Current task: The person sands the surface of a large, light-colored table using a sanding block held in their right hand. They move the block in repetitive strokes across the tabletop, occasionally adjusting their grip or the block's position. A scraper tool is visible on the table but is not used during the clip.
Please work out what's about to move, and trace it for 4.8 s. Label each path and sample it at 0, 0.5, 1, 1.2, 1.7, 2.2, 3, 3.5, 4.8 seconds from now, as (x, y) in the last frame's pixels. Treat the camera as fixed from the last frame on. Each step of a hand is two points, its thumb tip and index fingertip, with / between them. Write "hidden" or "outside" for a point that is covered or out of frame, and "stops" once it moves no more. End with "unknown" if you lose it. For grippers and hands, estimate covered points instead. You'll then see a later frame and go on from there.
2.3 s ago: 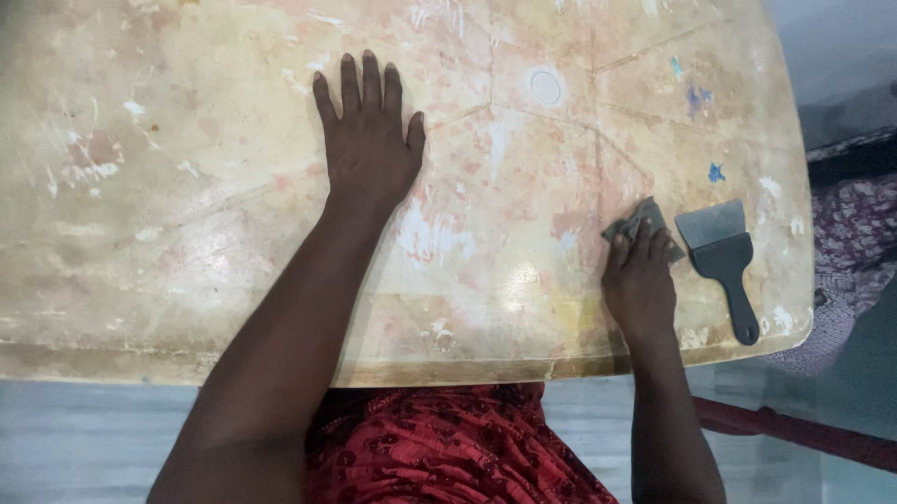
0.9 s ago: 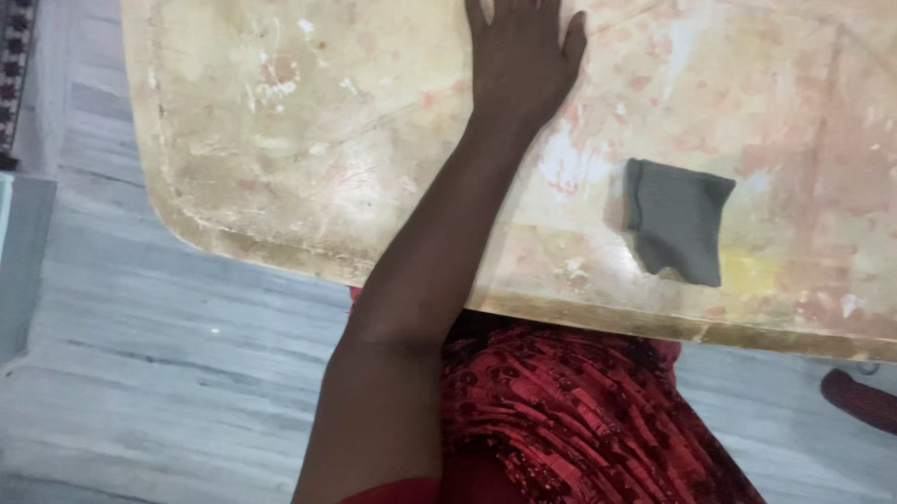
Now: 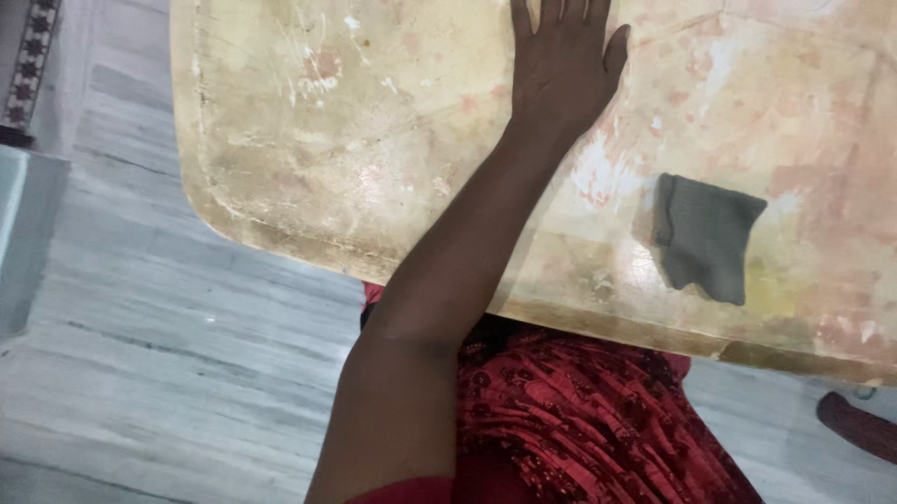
gray folded sandpaper block: (708, 237) (621, 173) outside outside outside outside (622, 137) (632, 144) outside
left hand: (622, 31)/outside (619, 21)/outside (613, 13)/outside (612, 16)/outside (610, 17)/outside (604, 22)/outside outside (651, 217)/(663, 137) outside
right hand: (766, 315)/(806, 226) (614, 228)/(639, 153) (705, 38)/outside outside outside outside (658, 107)/(645, 110) (767, 39)/outside (772, 32)/outside

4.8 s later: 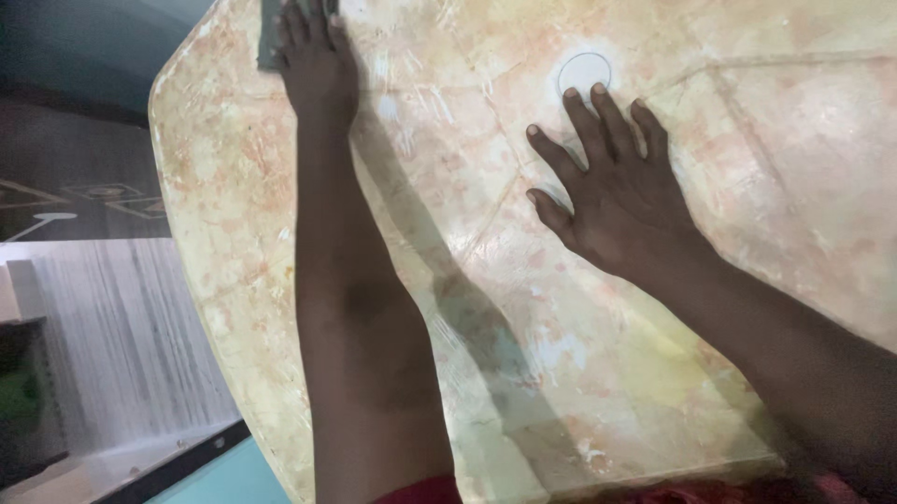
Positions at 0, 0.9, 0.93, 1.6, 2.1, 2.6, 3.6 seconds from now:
gray folded sandpaper block: (296, 31) (250, 297) (253, 304) (430, 443) (482, 309) (340, 178) (424, 399)
left hand: (333, 29)/outside (276, 295)/(253, 275) (279, 300)/(256, 281) (495, 460)/(451, 416) (534, 339)/(508, 287) (392, 162)/(348, 137) (514, 411)/(435, 363)
right hand: (536, 197)/(539, 130) (549, 179)/(559, 122) (550, 178)/(561, 120) (570, 163)/(572, 147) (558, 192)/(571, 143) (554, 190)/(567, 138) (556, 185)/(564, 137)

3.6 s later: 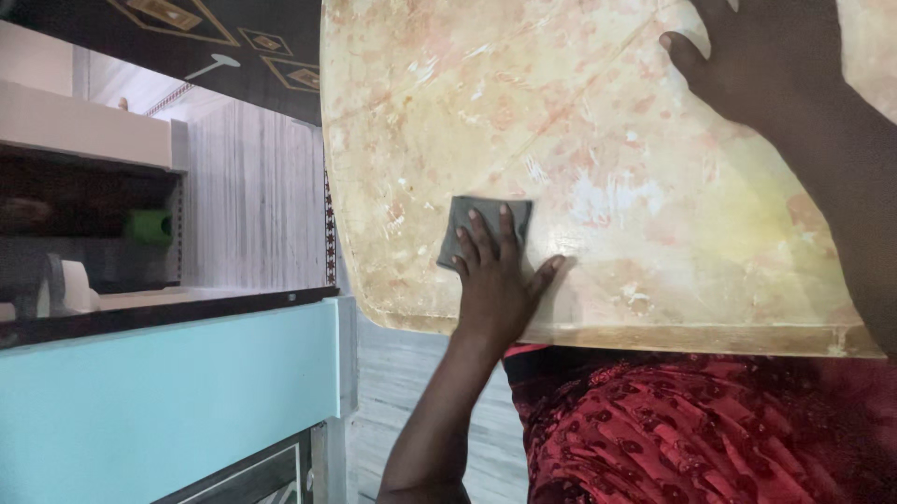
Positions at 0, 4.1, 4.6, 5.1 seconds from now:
gray folded sandpaper block: (485, 234) (385, 122) (432, 1) (552, 7)
left hand: (565, 262)/(502, 207) (435, 100)/(393, 84) outside (663, 20)/outside
right hand: (676, 42)/outside outside outside outside

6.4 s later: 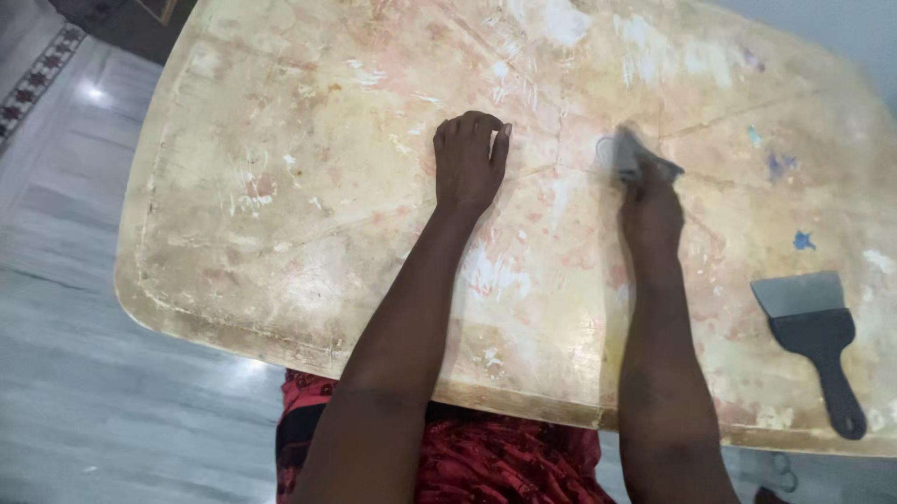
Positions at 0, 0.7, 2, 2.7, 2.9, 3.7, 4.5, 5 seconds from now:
gray folded sandpaper block: (645, 160) (660, 195) (749, 186) (590, 184) (658, 143) (781, 137) (561, 24) (669, 114)
left hand: (507, 129)/(500, 126) (501, 138)/(496, 135) (509, 153)/(505, 134) (507, 155)/(503, 135) (505, 155)/(503, 134) (511, 157)/(506, 123) (514, 160)/(507, 124) (513, 153)/(505, 119)
right hand: (640, 180)/(647, 151) (626, 215)/(654, 191) (693, 185)/(745, 174) (561, 221)/(579, 178) (642, 167)/(651, 141) (749, 94)/(768, 127) (558, 26)/(560, 17) unknown

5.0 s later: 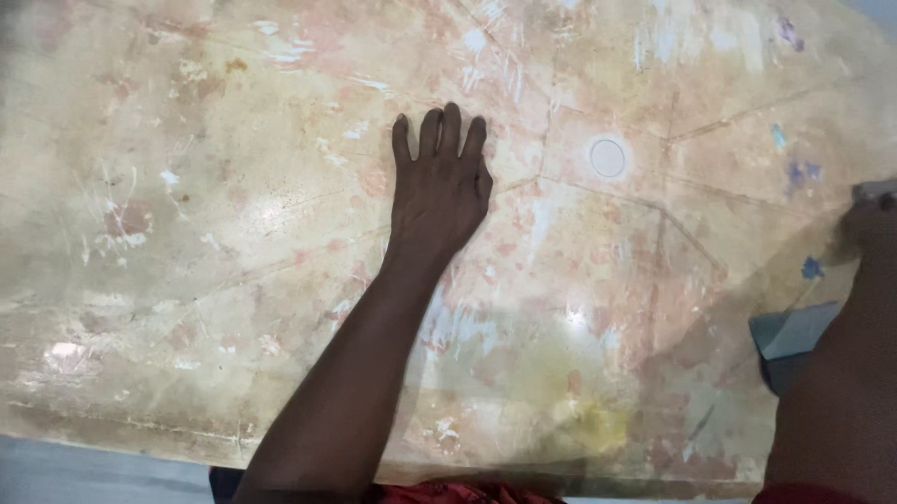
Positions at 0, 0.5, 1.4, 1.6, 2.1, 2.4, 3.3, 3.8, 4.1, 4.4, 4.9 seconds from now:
gray folded sandpaper block: (670, 120) (762, 230) (590, 323) (590, 323) (599, 326) (731, 269) outside (875, 432) (761, 428) (564, 402) (860, 394)
black-handled metal scraper: (793, 361) (793, 361) (810, 362) (770, 312) (660, 153) stops
left hand: (482, 167)/(475, 119) (487, 165)/(480, 123) (486, 160)/(476, 120) (490, 164)/(482, 123) (504, 172)/(498, 134) (496, 163)/(490, 123) (496, 160)/(495, 128) (488, 160)/(486, 125) stops

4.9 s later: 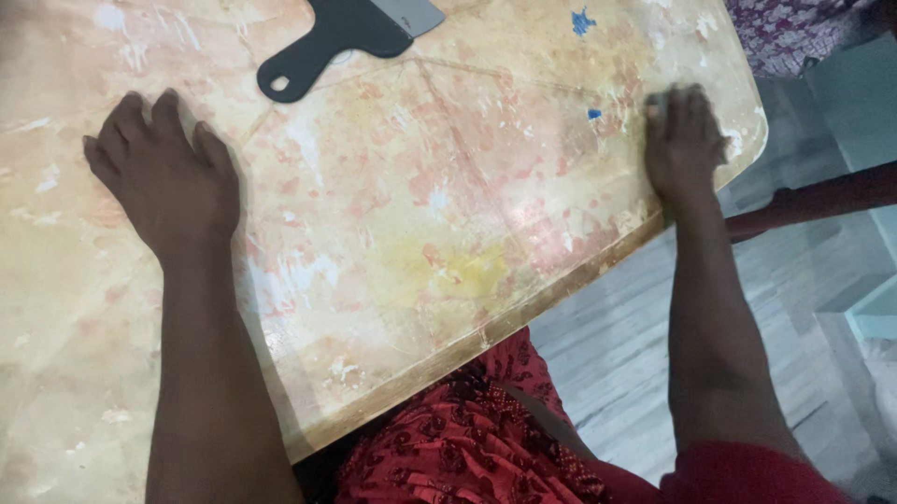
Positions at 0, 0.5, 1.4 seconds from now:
gray folded sandpaper block: (684, 126) (647, 101) (552, 150)
left hand: (201, 145)/(170, 109) (204, 138)/(167, 104) (195, 136)/(149, 99)
right hand: (650, 113)/(674, 89) (621, 88)/(644, 64) (526, 191)/(529, 143)

